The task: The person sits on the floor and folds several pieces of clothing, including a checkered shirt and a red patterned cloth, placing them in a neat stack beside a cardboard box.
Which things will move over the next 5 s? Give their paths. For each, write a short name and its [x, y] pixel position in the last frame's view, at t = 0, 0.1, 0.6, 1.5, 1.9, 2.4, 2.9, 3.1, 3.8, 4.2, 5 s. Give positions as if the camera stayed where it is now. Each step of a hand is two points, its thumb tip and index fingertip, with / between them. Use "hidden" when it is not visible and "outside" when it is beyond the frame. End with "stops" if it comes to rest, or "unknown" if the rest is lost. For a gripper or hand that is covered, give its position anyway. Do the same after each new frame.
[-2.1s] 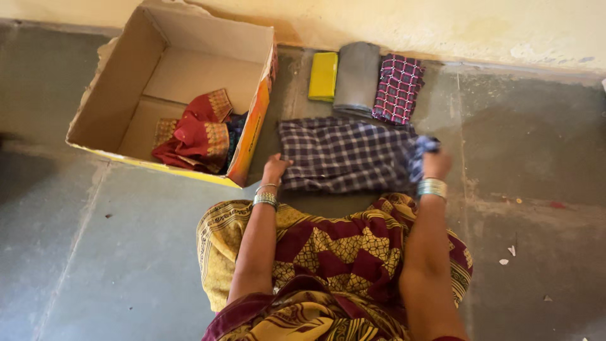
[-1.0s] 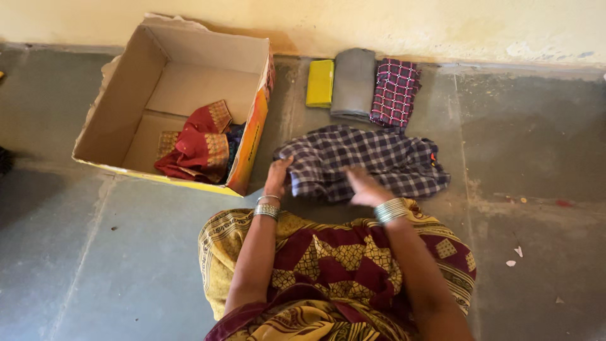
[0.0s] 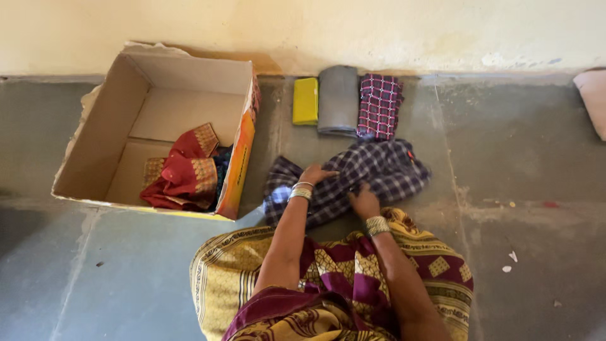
blue checkered shirt: [347, 180] [347, 178] [340, 178] [315, 147] [311, 175] [313, 180] [317, 180] [310, 182] [310, 182] [313, 185] [315, 184]
left hand: [339, 172]/[321, 165] [339, 172]/[327, 173] [320, 155]/[330, 156] [293, 185]/[283, 183] [283, 171]/[260, 164] [299, 175]/[296, 174] [281, 168]/[275, 166] [286, 167]/[281, 168] [279, 163]/[278, 163] [304, 171]/[296, 169] [310, 171]/[305, 171]
right hand: [350, 192]/[365, 183] [358, 179]/[367, 179] [373, 165]/[360, 166] [328, 185]/[345, 163] [339, 172]/[353, 173] [339, 179]/[340, 176] [355, 179]/[360, 167] [318, 170]/[319, 159] [329, 164]/[329, 163] [335, 165]/[329, 159] [340, 168]/[336, 157]

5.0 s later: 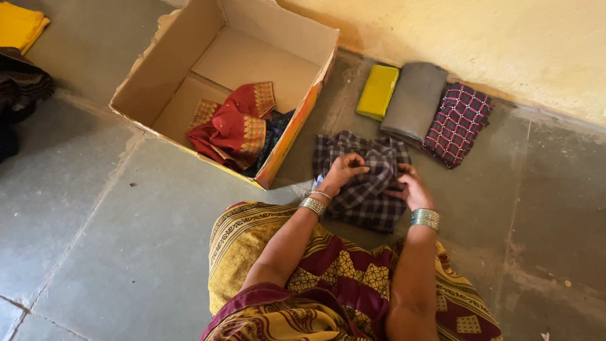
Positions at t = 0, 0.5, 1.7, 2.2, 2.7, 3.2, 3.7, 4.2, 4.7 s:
blue checkered shirt: [367, 184] [360, 178] [368, 178] [365, 177] [365, 179] [363, 178] [355, 167] [359, 176] [362, 176]
left hand: [367, 170]/[362, 167] [323, 137]/[322, 137] [329, 141]/[327, 145] [343, 151]/[341, 157] [339, 153]/[346, 160] [343, 152]/[345, 154] [328, 124]/[322, 129] [332, 132]/[328, 137] [334, 134]/[335, 139]
right hand: [400, 176]/[398, 163] [378, 180]/[388, 164] [329, 213]/[327, 190] [345, 195]/[353, 189] [414, 181]/[415, 184] [399, 177]/[398, 177] [377, 187]/[388, 183] [382, 194]/[386, 194] [381, 196]/[391, 197]

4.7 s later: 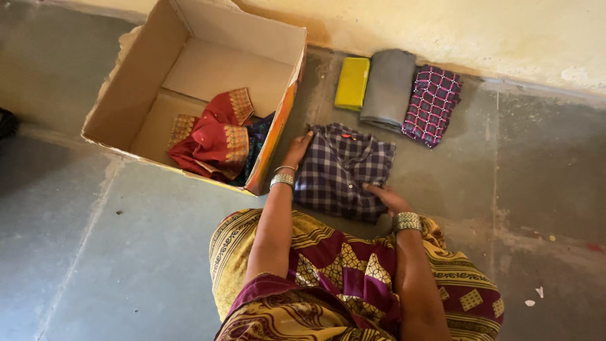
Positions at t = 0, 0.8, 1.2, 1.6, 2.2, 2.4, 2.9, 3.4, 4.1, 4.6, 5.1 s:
left hand: [311, 134]/[313, 139] [337, 165]/[329, 152] [320, 149]/[309, 141] [314, 145]/[309, 143] [322, 140]/[307, 119] [337, 164]/[327, 136] [361, 181]/[345, 153] [375, 202]/[377, 193] [376, 233]/[375, 210] [344, 180]/[336, 156] [332, 163]/[323, 151]
right hand: [366, 188]/[376, 187] [369, 192]/[365, 194] [375, 175]/[384, 175] [376, 157]/[377, 151] [373, 167]/[384, 153] [377, 169]/[384, 152] [397, 174]/[394, 172] [378, 177]/[374, 178] [380, 184]/[387, 180] [356, 179]/[367, 162] [373, 170]/[385, 159]

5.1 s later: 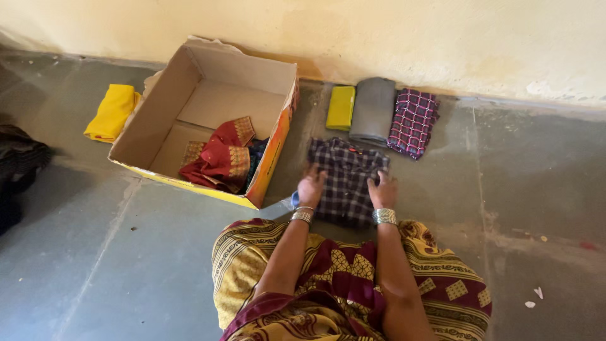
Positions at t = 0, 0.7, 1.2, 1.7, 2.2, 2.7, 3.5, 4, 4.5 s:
blue checkered shirt: [347, 182] [346, 190] [357, 172] [348, 189] [347, 192] [342, 191] [373, 194] [460, 179] [499, 154]
maroon grid-patterned folded cloth: [413, 123] [413, 123] [413, 123] [413, 123] [413, 123] [413, 123] [413, 123] [430, 114] [412, 118]
left hand: [327, 173]/[318, 163] [325, 174]/[310, 178] [326, 172]/[327, 161] [320, 177]/[309, 182] [349, 187]/[339, 168] [329, 179]/[326, 163] [315, 201]/[302, 178] [311, 209]/[304, 178] [309, 204]/[304, 178]
right hand: [366, 178]/[376, 168] [376, 173]/[385, 173] [389, 176]/[392, 165] [376, 180]/[385, 187] [350, 184]/[360, 169] [361, 182]/[364, 172] [401, 195]/[402, 186] [503, 197]/[504, 209] [521, 171]/[525, 170]

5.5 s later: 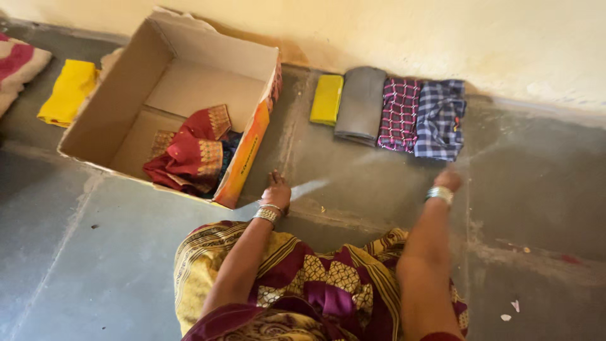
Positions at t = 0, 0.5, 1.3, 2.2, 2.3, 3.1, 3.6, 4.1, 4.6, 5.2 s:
red blouse with gold trim: [189, 152] [189, 152] [189, 152] [189, 152] [196, 137] [328, 162] [350, 182] [347, 182] [342, 187] [339, 196]
left hand: [286, 212]/[280, 176] [291, 194]/[289, 188] [297, 192]/[316, 189] [191, 130]/[184, 128] [200, 153]/[197, 136] [342, 220]/[352, 193] [310, 189]/[305, 178] [317, 199]/[310, 196] [332, 231]/[333, 229] [319, 191]/[316, 158]
right hand: [434, 164]/[457, 158] [334, 221]/[340, 201] [293, 214]/[290, 196] [293, 231]/[295, 216] [293, 230]/[295, 215] [304, 231]/[304, 214] [292, 226]/[294, 219] [362, 189]/[368, 183] [342, 196]/[356, 168] [299, 236]/[300, 241]

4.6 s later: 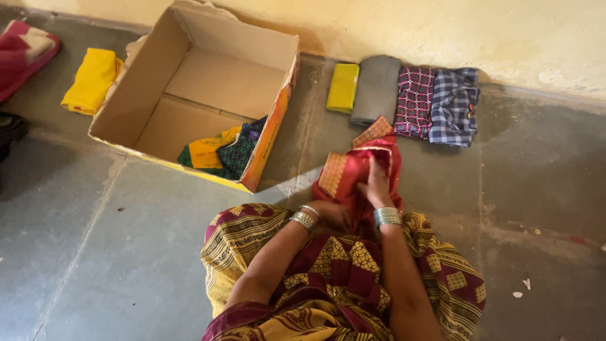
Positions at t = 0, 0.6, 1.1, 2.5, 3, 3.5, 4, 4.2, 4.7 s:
red blouse with gold trim: [360, 175] [363, 182] [363, 222] [340, 311] outside outside [308, 265] [354, 220] [369, 198]
left hand: [351, 218]/[351, 216] [337, 179]/[336, 146] [357, 191]/[361, 164] [342, 322]/[342, 316] outside outside outside [204, 208]/[200, 206] [231, 119]/[249, 103]
right hand: [359, 184]/[373, 156] [325, 220]/[326, 225] [401, 266]/[386, 265] [438, 252]/[442, 238] [287, 336]/[277, 336] [317, 334]/[313, 324] [488, 229]/[490, 230] [571, 225]/[583, 221] outside

